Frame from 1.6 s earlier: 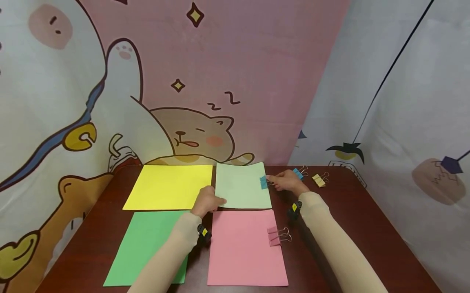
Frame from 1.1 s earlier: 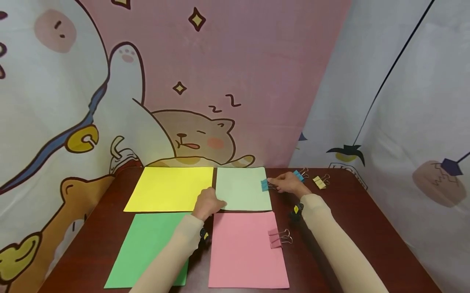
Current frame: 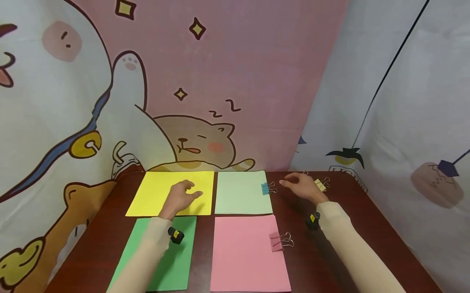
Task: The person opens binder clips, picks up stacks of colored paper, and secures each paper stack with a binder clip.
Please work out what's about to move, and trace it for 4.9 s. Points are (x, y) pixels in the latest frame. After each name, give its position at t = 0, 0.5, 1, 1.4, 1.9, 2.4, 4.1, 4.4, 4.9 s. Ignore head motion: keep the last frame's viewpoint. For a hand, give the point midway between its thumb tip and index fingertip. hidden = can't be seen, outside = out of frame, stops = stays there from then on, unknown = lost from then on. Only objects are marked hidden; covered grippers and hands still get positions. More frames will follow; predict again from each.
left hand: (202, 190) (179, 190) (160, 195) (157, 199) (153, 201) (150, 198) (152, 198) (152, 200) (144, 196)
right hand: (289, 180) (305, 178) (318, 176) (330, 179) stops

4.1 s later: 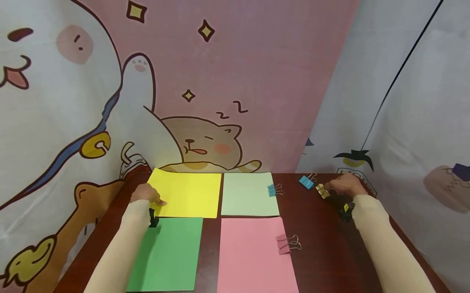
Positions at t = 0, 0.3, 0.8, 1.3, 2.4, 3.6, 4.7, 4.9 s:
yellow paper stack: (182, 194) (181, 193) (181, 193) (179, 188) (190, 183) (204, 180) (216, 180) (217, 179)
yellow binder clip: hidden (323, 187) (321, 187) (319, 183) (305, 177) (283, 173) (263, 175) (260, 176)
left hand: (159, 199) (159, 201) (152, 196) (150, 190) (163, 187) (175, 184) (187, 181) (188, 181)

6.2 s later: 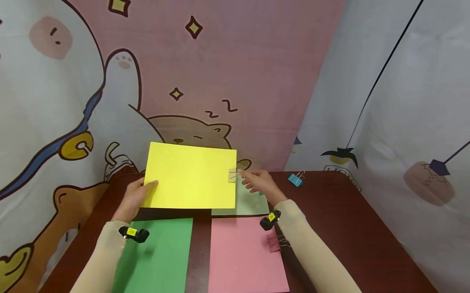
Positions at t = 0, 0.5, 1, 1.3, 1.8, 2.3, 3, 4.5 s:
yellow paper stack: (191, 177) (178, 185) (169, 188) (166, 190) (163, 193) stops
yellow binder clip: (232, 176) (217, 180) (208, 183) (204, 186) (201, 187) stops
left hand: (160, 180) (146, 185) (139, 189) (135, 191) (132, 194) (129, 198) (131, 200) (141, 196)
right hand: (246, 174) (229, 179) (219, 182) (216, 187) (213, 188) (209, 188) (210, 189) (231, 173)

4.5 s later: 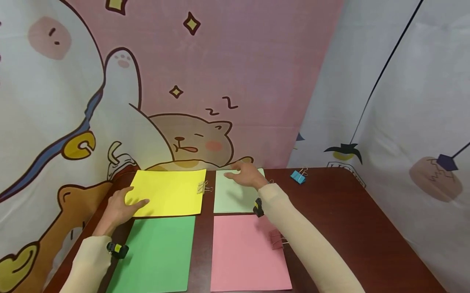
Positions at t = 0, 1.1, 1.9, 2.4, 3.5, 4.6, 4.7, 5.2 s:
left hand: (143, 195) (149, 237) (141, 246) (142, 251) (142, 249) (148, 242) (150, 241) (152, 236)
right hand: (233, 171) (285, 166) (307, 169) (308, 175) stops

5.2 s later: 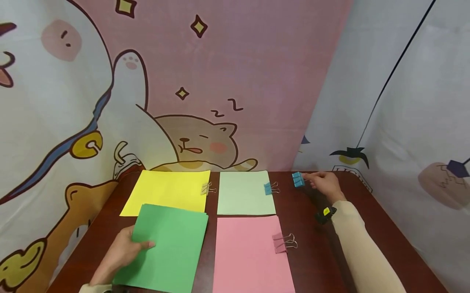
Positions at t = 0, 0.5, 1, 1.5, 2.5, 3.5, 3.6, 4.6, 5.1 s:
green paper stack: (164, 246) (171, 234) (179, 217) (190, 205) (209, 194) (213, 192) stops
blue binder clip: (298, 179) (295, 177) (289, 175) (284, 175) (269, 177) (256, 181) (256, 181) (248, 186) (246, 187)
left hand: (156, 236) (162, 225) (169, 211) (180, 201) (198, 188) (203, 187) (203, 187) (206, 188) (206, 189)
right hand: (312, 176) (312, 176) (306, 173) (302, 173) (286, 174) (273, 179) (273, 179) (265, 184) (263, 184)

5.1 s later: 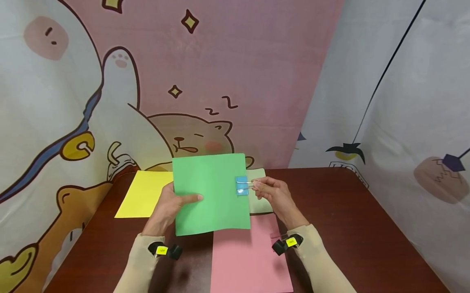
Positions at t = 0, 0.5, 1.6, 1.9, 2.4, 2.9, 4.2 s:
green paper stack: (211, 194) (212, 194) (189, 212) (177, 223) (160, 241) (152, 256) (153, 256)
blue binder clip: (242, 186) (242, 185) (220, 206) (209, 215) (192, 234) (185, 246) (185, 249)
left hand: (202, 189) (201, 188) (175, 200) (163, 208) (146, 224) (140, 240) (136, 234)
right hand: (259, 183) (258, 183) (236, 206) (223, 216) (205, 237) (199, 246) (200, 239)

